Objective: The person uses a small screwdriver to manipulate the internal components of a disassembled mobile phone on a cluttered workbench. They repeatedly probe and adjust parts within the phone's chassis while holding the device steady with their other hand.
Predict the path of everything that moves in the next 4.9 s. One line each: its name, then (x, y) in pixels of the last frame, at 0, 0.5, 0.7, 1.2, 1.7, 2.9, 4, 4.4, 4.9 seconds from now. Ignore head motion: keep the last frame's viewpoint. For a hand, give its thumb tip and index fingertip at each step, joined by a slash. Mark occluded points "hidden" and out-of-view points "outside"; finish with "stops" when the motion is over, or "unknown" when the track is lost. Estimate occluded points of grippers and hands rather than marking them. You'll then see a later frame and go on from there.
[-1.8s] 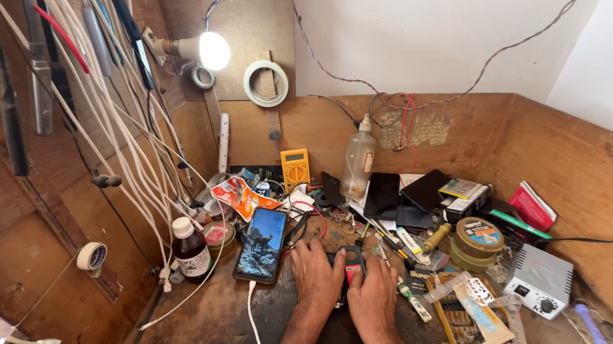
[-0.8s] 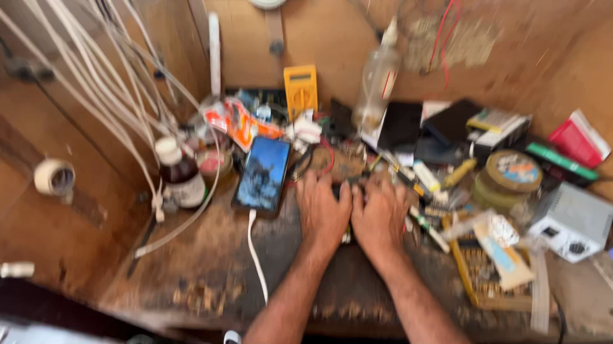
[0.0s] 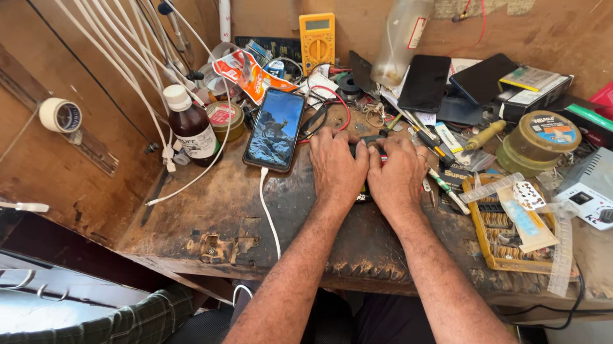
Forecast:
left hand: (363, 144)/(353, 141) (363, 145)/(353, 141) (363, 145)/(353, 141) (362, 145)/(352, 142) (362, 146)/(354, 141) (360, 145)/(351, 140) (357, 148)/(339, 135) (351, 140)/(304, 117) (353, 146)/(336, 133)

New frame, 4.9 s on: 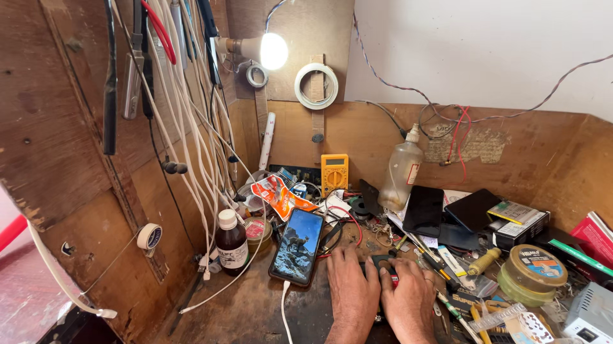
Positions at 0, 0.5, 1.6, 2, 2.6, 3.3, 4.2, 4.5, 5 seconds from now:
smartphone with blue wallpaper: (297, 247) (297, 247) (304, 238) (309, 223) (311, 222) (302, 229) (298, 247) stops
black feature phone with open back: (372, 292) (372, 292) (372, 292) (372, 292) (372, 292) (372, 292) (372, 292) (374, 286) (360, 282)
left hand: (368, 261)/(353, 247) (367, 261)/(352, 244) (323, 252)/(287, 223) (327, 238)/(284, 200) (328, 238)/(287, 202) (318, 244)/(282, 216) (337, 245)/(306, 215) (385, 290)/(349, 260) (366, 282)/(349, 269)
right hand: (383, 273)/(392, 262) (383, 272)/(392, 261) (384, 274)/(395, 263) (384, 273)/(395, 263) (385, 274)/(395, 264) (385, 275)/(395, 264) (399, 272)/(396, 265) (414, 279)/(404, 266) (413, 280)/(403, 269)

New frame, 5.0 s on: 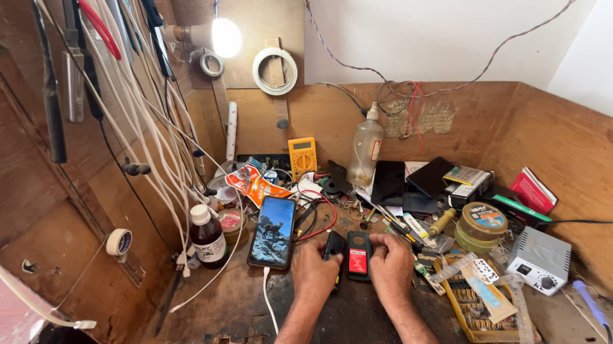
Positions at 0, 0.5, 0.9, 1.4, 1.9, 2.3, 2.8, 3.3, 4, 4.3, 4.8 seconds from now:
black feature phone with open back: (334, 256) (335, 245) (336, 245) (336, 246) (336, 245) (336, 245) (336, 245) (337, 242) (333, 249) stops
phone back cover with red battery: (358, 256) (341, 250) stops
small yellow-green screwdriver: (370, 216) (370, 216) (370, 216) (370, 216) (370, 216) (370, 216) (370, 216) (370, 216) (370, 216) (371, 205) (372, 184)
left hand: (340, 256)/(324, 246) (327, 240)/(333, 232) (326, 245)/(327, 229) (328, 247)/(328, 231) (328, 245)/(329, 231) (324, 245)/(326, 230) (323, 246)/(326, 229) (323, 245)/(327, 228) (310, 241)/(324, 231) (313, 242)/(324, 230) (319, 240)/(323, 231)
right hand: (383, 248)/(373, 240) (372, 243)/(369, 236) (346, 260)/(349, 255) (341, 268)/(348, 260) (343, 267)/(346, 261) (346, 262)/(346, 256) (344, 263)/(343, 258) (344, 266)/(349, 263) (387, 220)/(385, 215) (380, 228)/(367, 218) (365, 188)/(368, 180)

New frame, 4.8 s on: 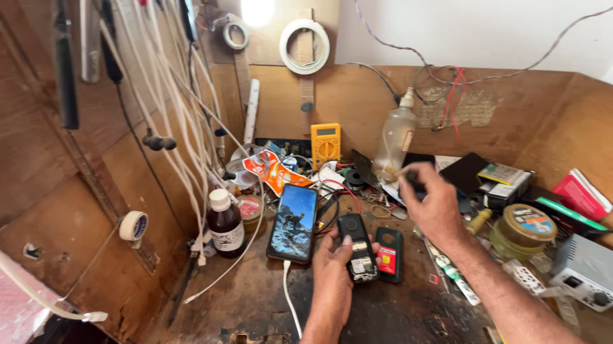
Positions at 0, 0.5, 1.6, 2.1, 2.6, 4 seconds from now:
black feature phone with open back: (357, 247) (354, 242) (361, 236) (360, 237) (363, 223) (364, 223)
small yellow-green screwdriver: (410, 178) (401, 250) (419, 228) (425, 228) (397, 234) (381, 234)
left hand: (347, 236)/(350, 226) (335, 228)/(350, 218) (350, 228)/(352, 205) (345, 227)/(352, 208) (351, 215)/(355, 196) (350, 217)/(356, 197)
right hand: (402, 182)/(406, 173) (376, 279)/(398, 240) (414, 227)/(414, 224) (414, 228)/(446, 207) (389, 238)/(417, 211) (370, 239)/(391, 209)

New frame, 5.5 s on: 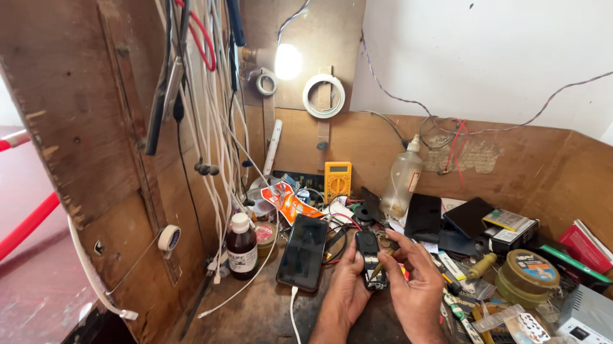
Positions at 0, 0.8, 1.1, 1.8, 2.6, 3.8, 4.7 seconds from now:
black feature phone with open back: (371, 260) (370, 261) (372, 261) (378, 249) (364, 254) (357, 256) (360, 257)
small yellow-green screwdriver: (383, 263) (390, 256) (396, 264) (412, 264) (409, 256) (407, 267) (404, 271)
left hand: (359, 252)/(360, 232) (358, 256)/(358, 237) (360, 255)/(359, 235) (386, 264)/(370, 235) (371, 252)/(372, 247) (362, 253)/(361, 247) (369, 252)/(360, 245)
right hand: (381, 255)/(390, 230) (384, 260)/(397, 232) (396, 262)/(419, 232) (408, 264)/(426, 240) (395, 265)/(406, 253) (397, 265)/(404, 271) (393, 270)/(398, 266)

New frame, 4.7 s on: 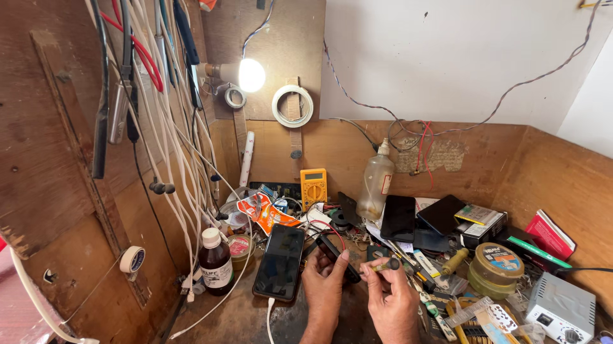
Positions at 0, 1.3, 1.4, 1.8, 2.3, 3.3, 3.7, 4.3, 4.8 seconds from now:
small yellow-green screwdriver: (378, 269) (389, 259) (392, 257) (393, 261) (384, 264) (370, 265) stops
left hand: (345, 252)/(337, 246) (352, 248)/(350, 240) (340, 251)/(347, 251) (339, 257)/(342, 247) (341, 260)/(343, 250) stops
right hand: (368, 268)/(373, 263) (377, 262)/(385, 262) (378, 260)/(382, 259) (380, 263)/(419, 236) (374, 267)/(399, 239) (364, 268)/(380, 241) (362, 269)/(373, 238) (364, 269)/(374, 241) (362, 270)/(377, 242)

